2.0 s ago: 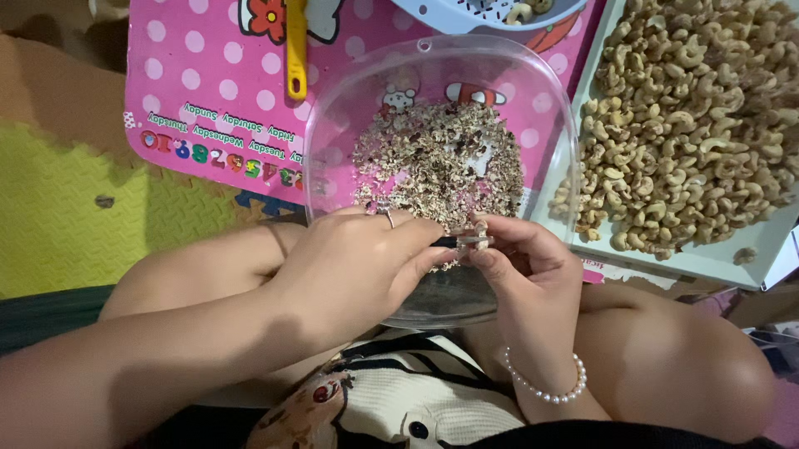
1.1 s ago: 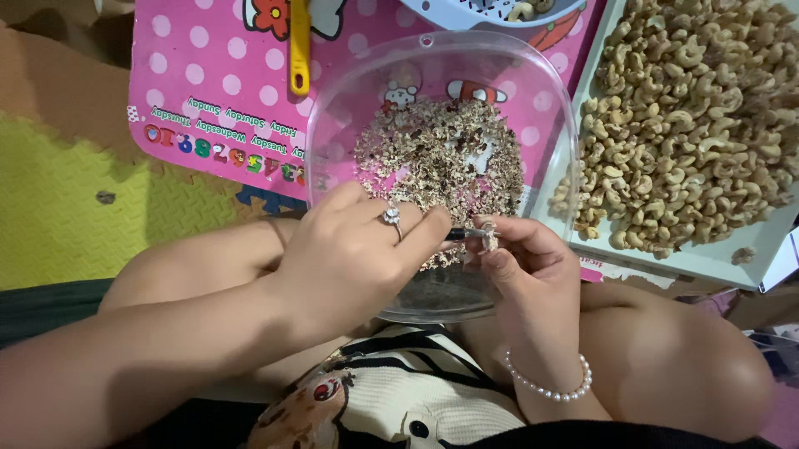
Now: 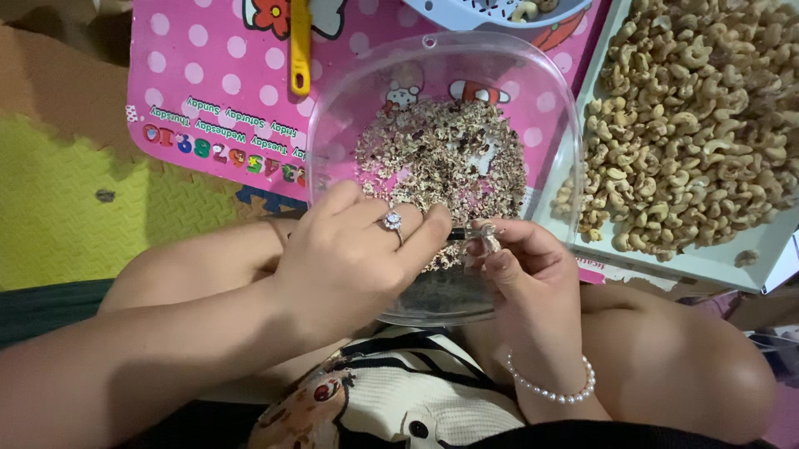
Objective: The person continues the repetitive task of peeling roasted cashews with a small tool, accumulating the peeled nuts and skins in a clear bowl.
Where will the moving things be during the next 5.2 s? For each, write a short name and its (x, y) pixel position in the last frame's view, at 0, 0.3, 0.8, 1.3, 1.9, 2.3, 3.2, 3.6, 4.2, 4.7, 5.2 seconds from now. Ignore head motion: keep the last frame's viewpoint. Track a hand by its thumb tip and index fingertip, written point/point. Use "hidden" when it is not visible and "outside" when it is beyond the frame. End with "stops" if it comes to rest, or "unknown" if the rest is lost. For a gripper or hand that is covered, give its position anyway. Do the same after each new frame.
small black-handled peeling knife: (458, 233) (455, 227) (454, 237) (427, 221) (449, 236) (461, 219) (473, 280) (465, 270) (458, 267) (464, 263) (461, 256)
curved cashew nut: (489, 238) (488, 241) (487, 236) (461, 250) (501, 273) (532, 274) (505, 282) (498, 271) (489, 270) (496, 264) (493, 264)
left hand: (420, 218)/(438, 212) (414, 220)/(437, 200) (417, 227)/(435, 219) (460, 233)/(418, 245) (487, 269)/(505, 248) (463, 227)/(474, 264) (459, 295)/(465, 272) (456, 280)/(456, 264) (451, 280)/(436, 276) (457, 275)/(449, 261) (454, 264)/(444, 251)
right hand: (493, 257)/(488, 229) (493, 256)/(475, 233) (484, 255)/(485, 219) (477, 248)/(469, 235) (479, 284)/(503, 244) (511, 285)/(551, 251) (493, 297)/(523, 274) (484, 290)/(510, 261) (477, 285)/(503, 262) (481, 284)/(508, 255) (481, 286)/(507, 255)

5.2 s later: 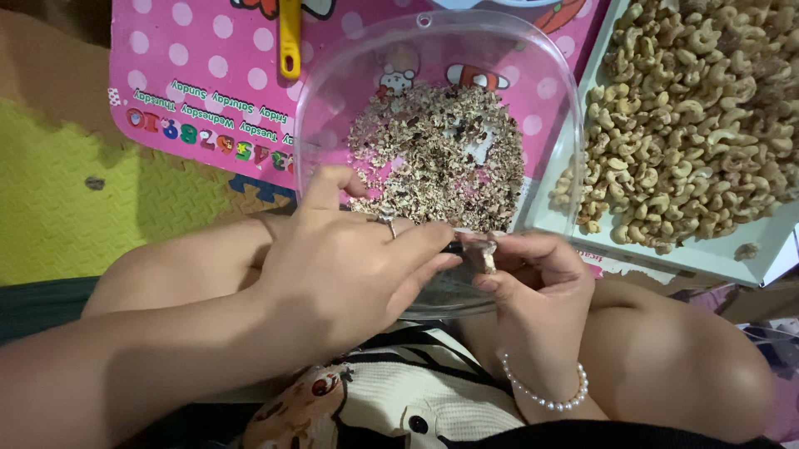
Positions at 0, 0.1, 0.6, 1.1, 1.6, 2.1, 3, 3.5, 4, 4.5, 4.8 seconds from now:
curved cashew nut: (487, 256) (491, 254) (498, 251) (490, 257) (503, 245) (487, 252) (483, 250) (486, 251) (483, 251) (488, 253) (492, 255)
left hand: (446, 255)/(436, 242) (446, 269)/(440, 251) (443, 267)/(422, 266) (442, 265)/(415, 274) (437, 268)/(438, 245) (418, 277)/(436, 252) (414, 263)/(435, 249) (430, 255)/(434, 240) (428, 260)/(432, 244) (401, 257)/(435, 245) (429, 261)/(434, 244)
right hand: (474, 278)/(501, 246) (478, 275)/(502, 248) (486, 265)/(505, 243) (486, 267)/(506, 268) (499, 256)/(526, 237) (480, 254)/(503, 256) (479, 253)/(499, 259) (480, 251)/(503, 260) (474, 252)/(498, 256) (479, 255)/(506, 258) (483, 257)/(511, 262)

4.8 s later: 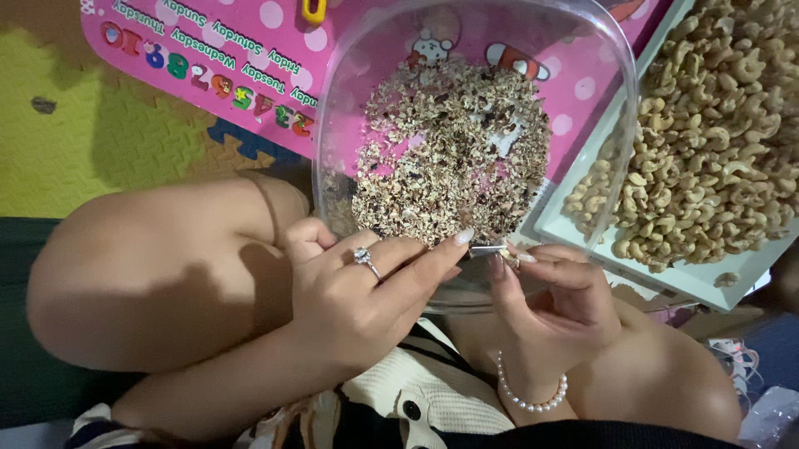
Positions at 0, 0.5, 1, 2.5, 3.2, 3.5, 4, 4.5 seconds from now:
small black-handled peeling knife: (474, 251) (469, 247) (465, 244) (462, 245) (468, 254) (468, 253) (458, 236) (414, 245)
curved cashew nut: (508, 257) (497, 256) (497, 256) (492, 247) (490, 243) (488, 243) (481, 240) (477, 258)
left hand: (455, 259)/(464, 242) (451, 253)/(462, 231) (448, 252)/(456, 230) (443, 250)/(453, 242) (455, 260)/(456, 242) (449, 260)/(456, 247) (424, 258)/(445, 229) (431, 268)/(421, 230)
right hand: (498, 258)/(528, 267) (491, 255)/(519, 261) (489, 257)/(516, 268) (494, 244)/(504, 263) (498, 244)/(506, 259) (494, 242)/(502, 259) (481, 248)/(488, 260) (489, 247)/(495, 267)

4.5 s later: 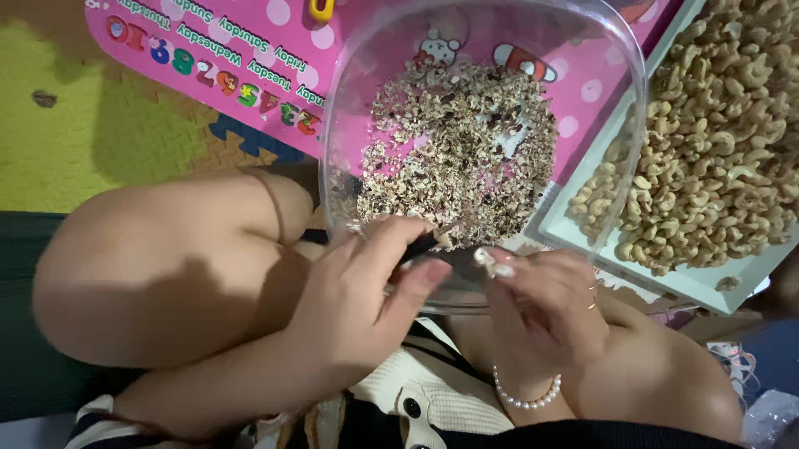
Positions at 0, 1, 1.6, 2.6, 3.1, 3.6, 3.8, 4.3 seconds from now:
small black-handled peeling knife: (421, 246) (341, 267) (284, 282) (404, 302) (408, 320) (404, 320) (402, 325) (468, 313)
curved cashew nut: (483, 259) (495, 154) hidden hidden hidden hidden hidden hidden
small cashew fragment: hidden hidden hidden (475, 301) (484, 313) (475, 302) (471, 304) (498, 299)
left hand: (439, 270)/(428, 231) (394, 278)/(384, 192) (324, 296)/(341, 235) (447, 305)/(464, 270) (479, 320)/(496, 300) (456, 305)/(479, 284) (456, 302)/(480, 289) (449, 308)/(486, 264)
right hand: (495, 249)/(502, 269) (503, 163)/(503, 150) (452, 80)/(453, 71) (479, 301)/(513, 287) (492, 315)/(529, 310) (486, 307)/(538, 309) (483, 309)/(535, 311) (509, 303)/(566, 319)

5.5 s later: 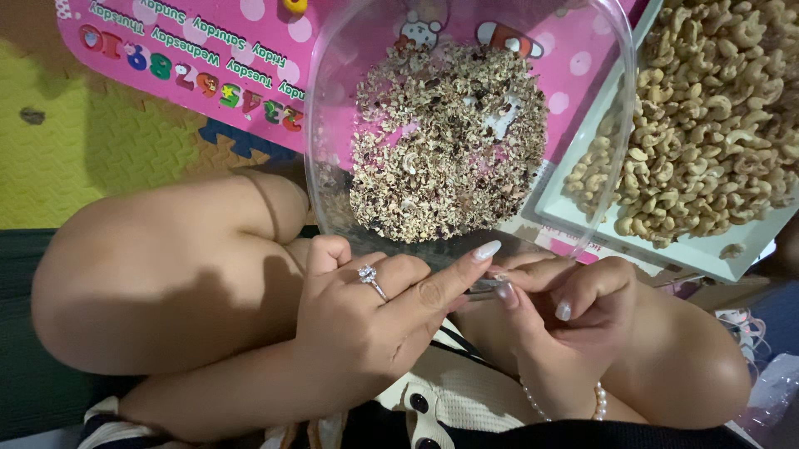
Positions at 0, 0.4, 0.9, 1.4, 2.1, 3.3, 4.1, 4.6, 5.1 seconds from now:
left hand: (443, 285)/(483, 257) (440, 286)/(481, 255) (440, 285)/(479, 250) (456, 295)/(482, 255) (422, 279)/(497, 273) (430, 289)/(499, 271) (432, 286)/(498, 271) (431, 293)/(498, 271) (447, 295)/(497, 275)
right hand: (506, 287)/(568, 307) (505, 287)/(571, 309) (497, 283)/(564, 309) (506, 288)/(565, 300) (516, 297)/(557, 306) (576, 328)/(548, 316) (549, 316)/(541, 314) (658, 372)/(555, 318) (506, 292)/(567, 315)

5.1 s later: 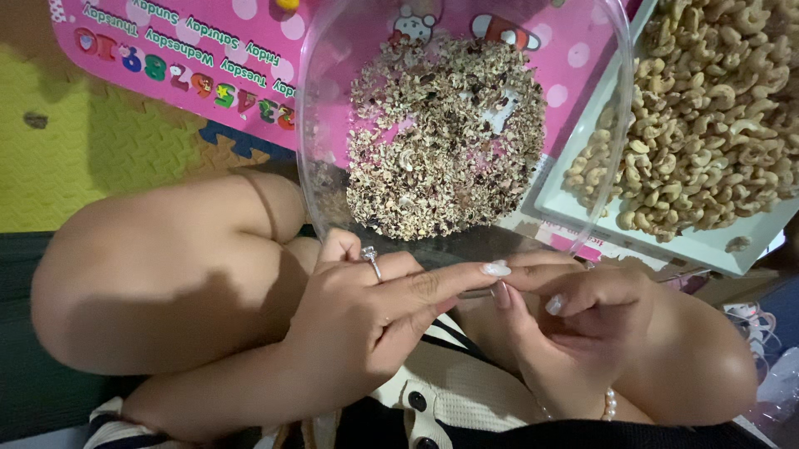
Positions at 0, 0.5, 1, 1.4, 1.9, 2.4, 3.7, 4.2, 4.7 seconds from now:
small black-handled peeling knife: (472, 293) (477, 294) (475, 291) (477, 291) (437, 275) (391, 256) hidden (374, 270) (401, 252)
small cashew fragment: (501, 281) (503, 281) (500, 281) (501, 283) (493, 285) (515, 213) hidden hidden hidden
cashew piece with brown skin: hidden hidden hidden hidden hidden hidden hidden (457, 232) (448, 249)
left hand: (444, 292)/(494, 270) (435, 289)/(497, 265) (440, 292)/(489, 261) (428, 295)/(487, 261) (417, 290)/(492, 263) (384, 268)/(416, 223) (359, 268)/(382, 224) (383, 278)/(398, 241) (407, 264)/(412, 230)
right hand: (505, 288)/(567, 310) (505, 290)/(572, 305) (590, 343)/(559, 349) (504, 303)/(562, 334) (499, 295)/(553, 314) (516, 216)/(522, 221) (391, 140)/(412, 135) (473, 236)/(465, 230) (457, 263)/(453, 231)

